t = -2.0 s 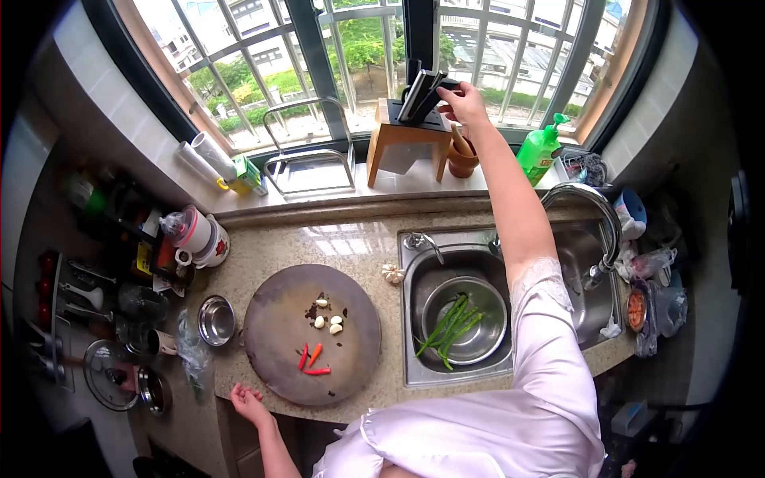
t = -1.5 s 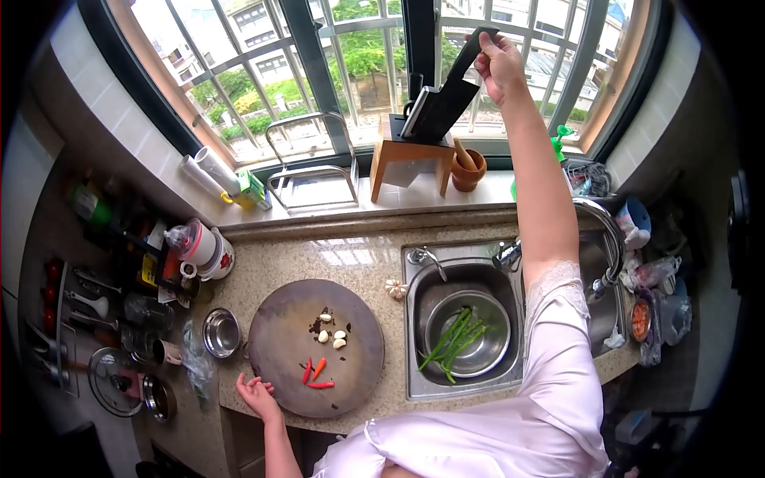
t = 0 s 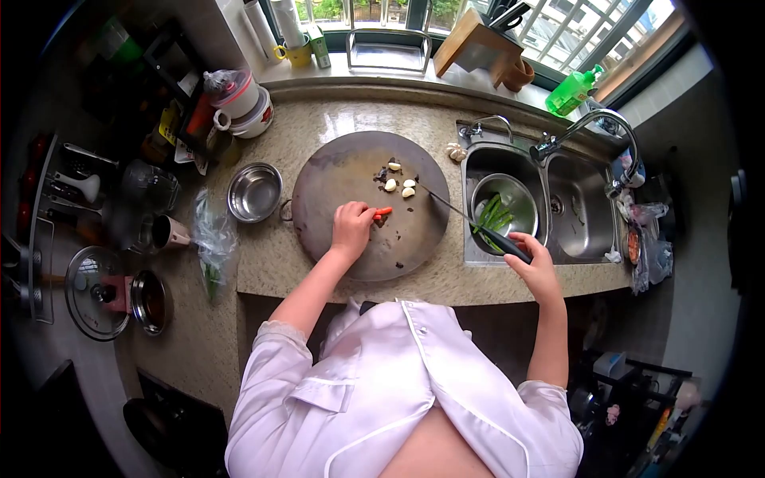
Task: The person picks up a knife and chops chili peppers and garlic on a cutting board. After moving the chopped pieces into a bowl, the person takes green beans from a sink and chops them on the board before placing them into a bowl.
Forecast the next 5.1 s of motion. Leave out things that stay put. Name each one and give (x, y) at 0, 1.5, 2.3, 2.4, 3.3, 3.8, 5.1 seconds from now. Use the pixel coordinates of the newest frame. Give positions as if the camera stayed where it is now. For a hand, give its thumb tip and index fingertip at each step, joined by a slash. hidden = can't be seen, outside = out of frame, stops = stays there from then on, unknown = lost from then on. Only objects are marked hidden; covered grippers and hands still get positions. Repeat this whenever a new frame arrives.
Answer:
black cleaver knife: (466, 219) (402, 226) (368, 222) (356, 219) (363, 221) (329, 212) (354, 220)
red chili pepper: (375, 217) (371, 230) (365, 226) (366, 223) (364, 220) hidden (354, 208)
orange-red chili pepper: (382, 212) (368, 192) stops
left hand: (370, 220)/(374, 212) (364, 233)/(365, 230) (360, 234)/(361, 231) (361, 233)/(362, 229) (359, 234)/(360, 231) (356, 236)/(355, 235) (348, 231)/(349, 228)
right hand: (508, 258)/(510, 237) (436, 246)/(434, 238) (417, 246)/(409, 236) (401, 240)/(394, 231) (408, 247)/(402, 236) (364, 232)/(361, 222) (399, 249)/(395, 239)

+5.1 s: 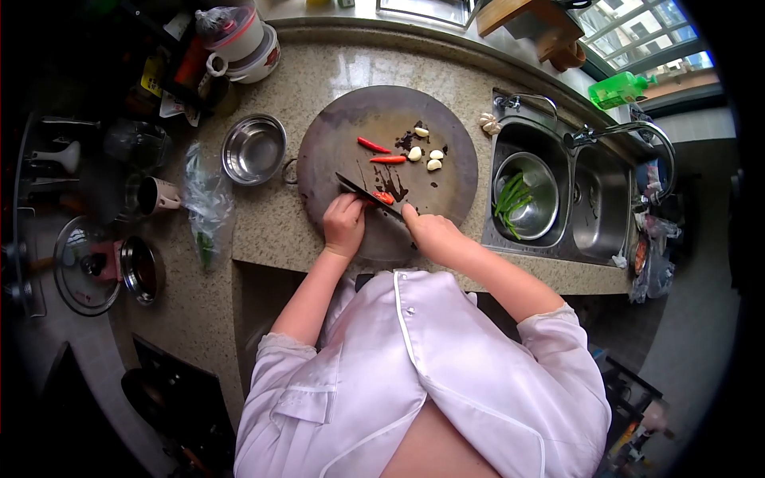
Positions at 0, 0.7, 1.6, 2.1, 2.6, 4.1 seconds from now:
black cleaver knife: (372, 197) (374, 187) (408, 208) (411, 201) (401, 205) (367, 192)
red chili pepper: (380, 197) hidden (405, 187) stops
orange-red chili pepper: (387, 159) (387, 159) (347, 159) (373, 195) stops
left hand: (362, 205)/(363, 202) (364, 204)/(365, 202) (348, 166)/(348, 160) (369, 200)/(371, 192) (364, 205)/(369, 198) (360, 200)/(361, 197)
right hand: (419, 233)/(416, 220) (408, 223)/(411, 211) (440, 240)/(445, 231) (439, 233)/(445, 226) (444, 231)/(446, 223) (412, 226)/(410, 213)

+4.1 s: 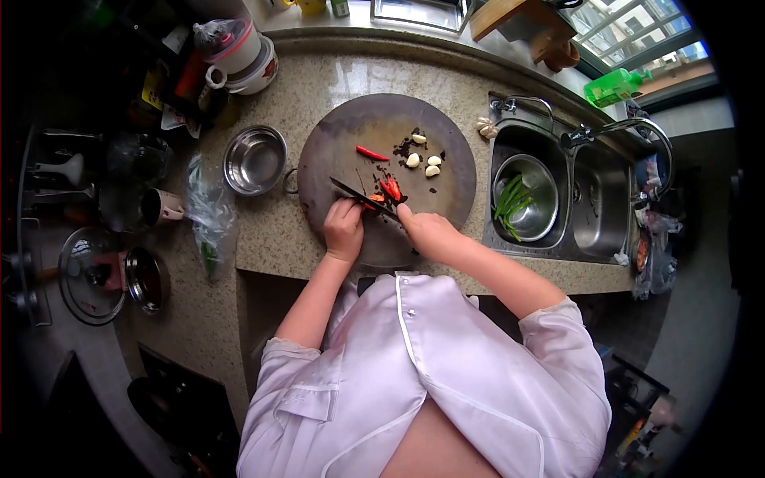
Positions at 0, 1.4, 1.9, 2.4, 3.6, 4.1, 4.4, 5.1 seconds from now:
black cleaver knife: (367, 200) (332, 182) (377, 179) (403, 220) (397, 212) (334, 188) (362, 194) (326, 179)
orange-red chili pepper: (373, 200) hidden (379, 196) (388, 187) (388, 187) (388, 187) (388, 187) hidden
curved red chili pepper: (372, 153) (372, 153) (372, 153) (372, 164) (369, 205) hidden hidden hidden
left hand: (360, 208)/(361, 205) (355, 211)/(356, 209) (375, 203)/(375, 201) (365, 164)/(370, 156) (362, 210)/(367, 206) (358, 213)/(361, 209) stops
right hand: (412, 232)/(410, 219) (370, 209)/(367, 197) (409, 221)/(410, 209) (438, 247)/(441, 238) (442, 238)/(440, 228) (376, 207)/(373, 200) (410, 221)/(405, 209) (367, 206)/(366, 194)

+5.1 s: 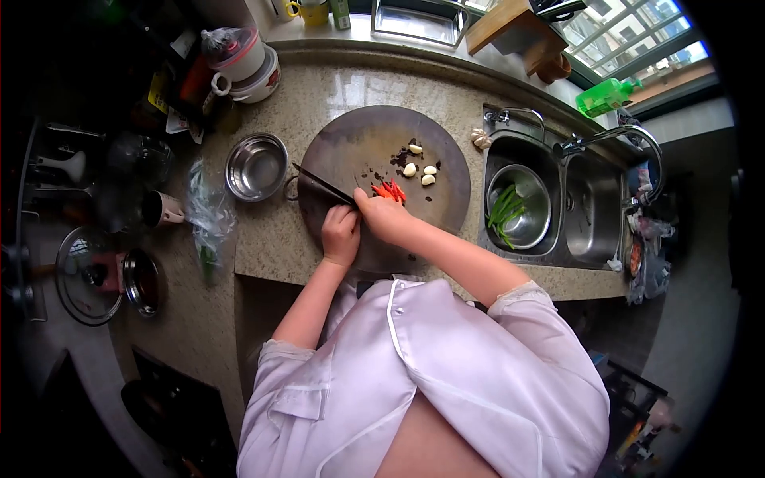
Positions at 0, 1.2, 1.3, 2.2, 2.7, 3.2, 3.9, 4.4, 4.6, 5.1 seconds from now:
black cleaver knife: (326, 186) (365, 196) (386, 185) (402, 227) (408, 208) (402, 215) (392, 210) (395, 216) (391, 213) (397, 221)
curved red chili pepper: hidden (367, 205) (379, 202) (394, 192) stops
peeled garlic clove: (409, 170) (409, 170) (409, 170) (348, 167) (373, 203) stops
left hand: (357, 216)/(358, 214) (359, 214)/(361, 211) (370, 208)/(372, 206) (350, 172)/(350, 162) (377, 216)/(374, 205) (374, 210)/(376, 205) (371, 211)/(374, 208) stops
right hand: (365, 212)/(365, 201) (394, 229)/(397, 218) (410, 223)/(414, 211) (432, 253)/(435, 244) (434, 239)/(439, 231) (433, 247)/(436, 240) (421, 242)/(424, 234) (427, 250)/(429, 241) (420, 248)/(423, 239) (431, 256)/(431, 244)

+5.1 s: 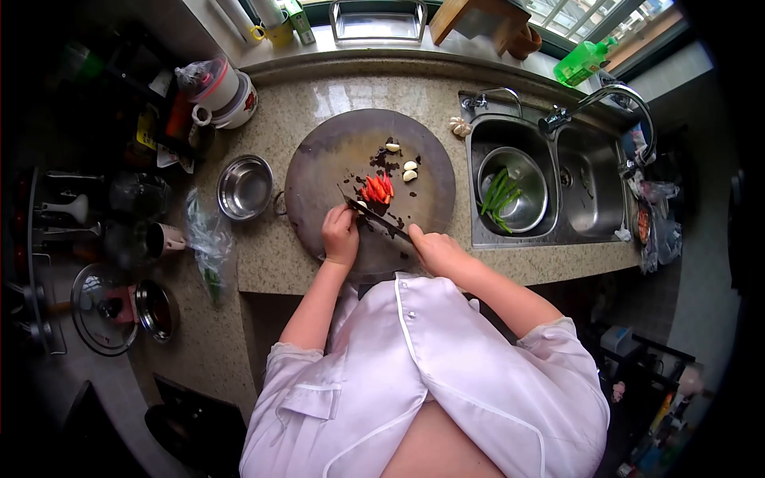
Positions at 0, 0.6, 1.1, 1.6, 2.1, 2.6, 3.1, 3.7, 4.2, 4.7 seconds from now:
black cleaver knife: (381, 221) (400, 201) (448, 189) (394, 223) (393, 216) (382, 217) (381, 219) (379, 220) (375, 220) (451, 184)
peeled garlic clove: (360, 206) (369, 200) (372, 195) (372, 195) (372, 195) (372, 195) (372, 195) (372, 195) (372, 195) hidden
peeled garlic clove: (410, 176) (410, 176) (374, 186) (336, 198) (359, 209) (354, 210) (357, 204) (357, 206) (359, 203) hidden
left hand: (352, 216)/(354, 213) (362, 205)/(362, 203) (412, 180)/(413, 175) (334, 205)/(331, 197) (353, 217)/(357, 209) (351, 220)/(355, 215) (350, 221)/(355, 214) (348, 220)/(354, 215) (346, 220)/(352, 214) (396, 185)/(401, 177)
right hand: (421, 250)/(419, 239) (425, 235)/(430, 226) (460, 221)/(465, 212) (427, 244)/(430, 236) (424, 241)/(428, 235) (428, 246)/(424, 236) (428, 245)/(422, 236) (424, 245)/(422, 235) (417, 246)/(414, 237) (462, 219)/(467, 208)

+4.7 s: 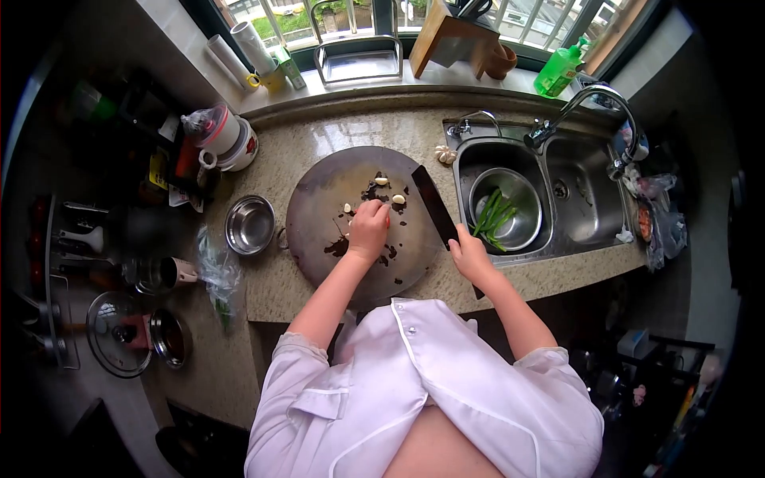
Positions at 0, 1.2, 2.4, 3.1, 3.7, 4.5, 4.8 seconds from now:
black cleaver knife: (436, 209) (388, 239) (372, 245) (420, 215) (389, 249) stops
peeled garlic clove: (398, 200) (351, 238) (348, 238) hidden hidden hidden hidden
peeled garlic clove: (381, 180) (381, 180) (381, 180) (381, 180) (334, 189) (352, 241) (352, 241)
left hand: (384, 216)/(388, 208) (345, 241)/(348, 233) (344, 245)/(347, 242) (367, 209)/(372, 202) (334, 191)/(335, 187) (346, 251)/(350, 243) (347, 248)/(350, 243)
right hand: (449, 242)/(454, 230) (415, 261)/(419, 255) (412, 264)/(410, 258) (435, 247)/(441, 240) (422, 272)/(426, 265) (417, 270)/(421, 263) (415, 269)/(420, 262)

